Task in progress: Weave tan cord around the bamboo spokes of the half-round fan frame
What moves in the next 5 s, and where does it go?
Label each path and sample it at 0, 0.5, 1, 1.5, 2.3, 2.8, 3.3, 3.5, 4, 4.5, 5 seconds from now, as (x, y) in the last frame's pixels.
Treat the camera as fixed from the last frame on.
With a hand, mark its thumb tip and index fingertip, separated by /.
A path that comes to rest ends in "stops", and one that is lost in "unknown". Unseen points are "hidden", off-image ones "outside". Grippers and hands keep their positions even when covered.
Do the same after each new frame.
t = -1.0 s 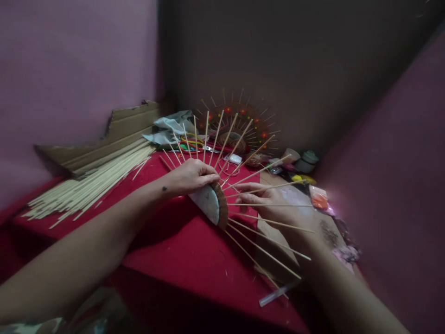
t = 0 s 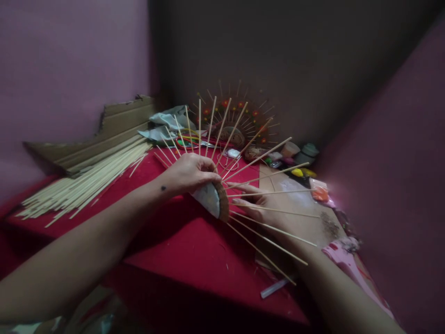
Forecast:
half-round fan frame with bamboo spokes: (211, 190) (214, 187) (214, 193) (211, 184) (212, 185) (212, 184) (212, 185) (210, 185) (210, 185) (211, 186) (210, 179)
tan cord: (229, 186) (233, 187) (233, 191) (241, 183) (258, 172) (252, 176) (239, 186) (233, 189) (230, 193) (231, 196) (237, 186)
left hand: (219, 178)/(216, 179) (221, 175)/(217, 175) (223, 179)/(224, 178) (216, 173)/(216, 176) (216, 174)/(216, 178) (215, 172)/(216, 176) (218, 172)/(214, 177) (218, 171)/(214, 177) (215, 174)/(215, 175) (221, 186)/(215, 191) (214, 175)/(211, 177)
right hand: (234, 204)/(227, 188) (238, 192)/(236, 190) (235, 198)/(233, 196) (257, 184)/(257, 187) (296, 154)/(300, 162) (287, 171)/(286, 167) (254, 197)/(245, 189) (240, 198)/(230, 186) (237, 206)/(230, 203) (237, 207)/(229, 208) (254, 194)/(254, 197)

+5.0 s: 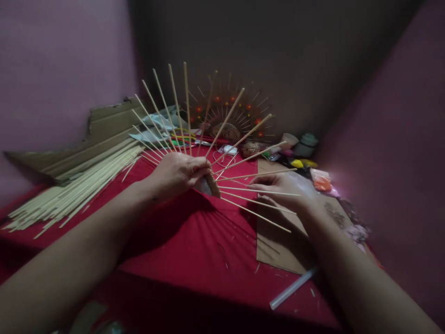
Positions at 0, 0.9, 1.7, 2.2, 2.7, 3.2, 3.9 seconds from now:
half-round fan frame with bamboo spokes: (204, 176) (203, 179) (202, 177) (202, 174) (199, 168) (206, 150) (196, 128)
tan cord: (233, 182) (249, 174) (241, 182) (235, 184) (223, 167) (243, 162) (248, 153)
left hand: (207, 172)/(205, 175) (207, 175)/(206, 178) (208, 171)/(206, 175) (209, 169)/(206, 171) (211, 159)/(207, 165) (229, 180)/(228, 187) (223, 152)/(229, 145)
right hand: (251, 188)/(251, 191) (292, 171)/(294, 169) (267, 185)/(268, 187) (256, 195)/(255, 201) (220, 202)/(220, 168) (245, 166)/(245, 181) (243, 184)/(236, 171)

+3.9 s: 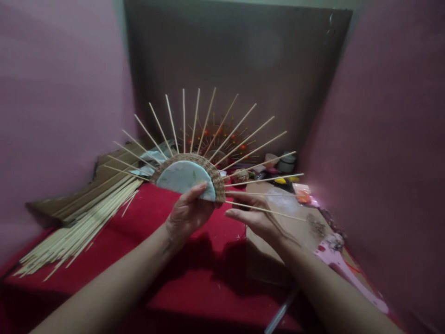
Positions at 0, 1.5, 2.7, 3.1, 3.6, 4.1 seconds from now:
half-round fan frame with bamboo spokes: (187, 170) (173, 167) (184, 173) stops
tan cord: (229, 183) (237, 181) (226, 197) (228, 202) (227, 205) (230, 201)
left hand: (209, 185)/(213, 179) (193, 178)/(193, 169) (202, 185)/(203, 179) (206, 185)/(204, 184) (206, 183)/(212, 186) (210, 186)/(211, 188)
right hand: (226, 209)/(222, 198) (273, 179)/(275, 183) (227, 202)/(231, 206) (223, 205)/(227, 211) (224, 207)/(227, 212) (236, 202)/(231, 203)

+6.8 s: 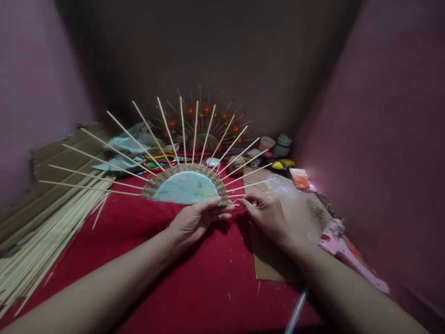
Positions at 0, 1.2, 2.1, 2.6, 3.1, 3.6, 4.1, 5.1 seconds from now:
half-round fan frame with bamboo spokes: (187, 179) (174, 171) (181, 175) (184, 178) (186, 178) (185, 179) (181, 176) (180, 178)
tan cord: (237, 201) (239, 189) (234, 197) (234, 197) (234, 195) (234, 195) (240, 184) (244, 185)
left hand: (220, 200)/(222, 201) (205, 190)/(210, 190) (211, 196)/(217, 196) (214, 201)/(222, 199) (214, 201)/(218, 204) (216, 204)/(222, 206) (209, 197)/(208, 197) (206, 197)/(204, 196)
right hand: (245, 199)/(240, 202) (253, 190)/(253, 196) (233, 203)/(233, 200) (230, 199)/(232, 202) (237, 193)/(236, 194) (240, 190)/(239, 195) (261, 176)/(263, 180) (267, 176)/(273, 179)

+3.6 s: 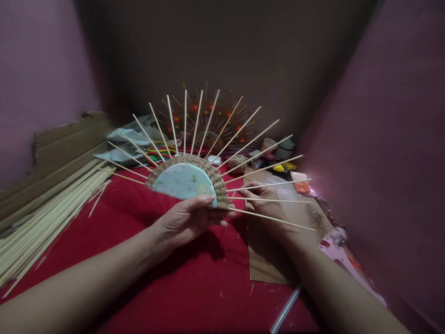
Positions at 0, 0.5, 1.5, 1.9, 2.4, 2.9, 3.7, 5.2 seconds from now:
half-round fan frame with bamboo spokes: (186, 173) (182, 170) (181, 172) (184, 171) (203, 179) (197, 177) (191, 172) (207, 185)
tan cord: (234, 193) (241, 183) (244, 185) (243, 188) (242, 187) (241, 187) (244, 188) (241, 193)
left hand: (215, 200)/(222, 203) (209, 194)/(208, 193) (205, 193)/(204, 192) (204, 194)/(204, 192) (216, 214)/(232, 212) (216, 207)/(222, 206) (209, 199)/(212, 194) (214, 229)/(234, 216)
right hand: (240, 189)/(239, 194) (263, 177)/(264, 181) (269, 177)/(274, 181) (268, 179)/(274, 186) unknown

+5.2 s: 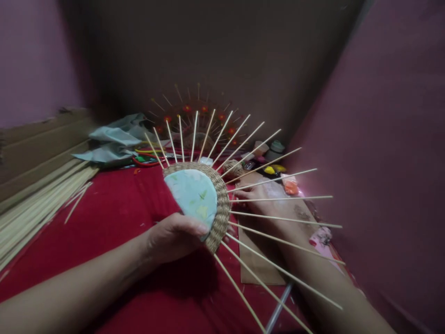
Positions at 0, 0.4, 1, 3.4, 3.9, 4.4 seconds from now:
half-round fan frame with bamboo spokes: (198, 187) (177, 178) (170, 175) (215, 245) (221, 238) (220, 242)
tan cord: (233, 195) (228, 179) (222, 175) (201, 185) (194, 179) (197, 171)
left hand: (205, 232)/(225, 218) (203, 203)/(212, 202) (198, 192)/(208, 201) (202, 199)/(203, 196) (159, 167)/(158, 168) (173, 139)/(172, 141)
right hand: (233, 193)/(235, 199) (238, 197)/(230, 175) (223, 217)/(215, 187) (233, 205)/(231, 205) (236, 199)/(233, 197) (235, 200)/(233, 200)

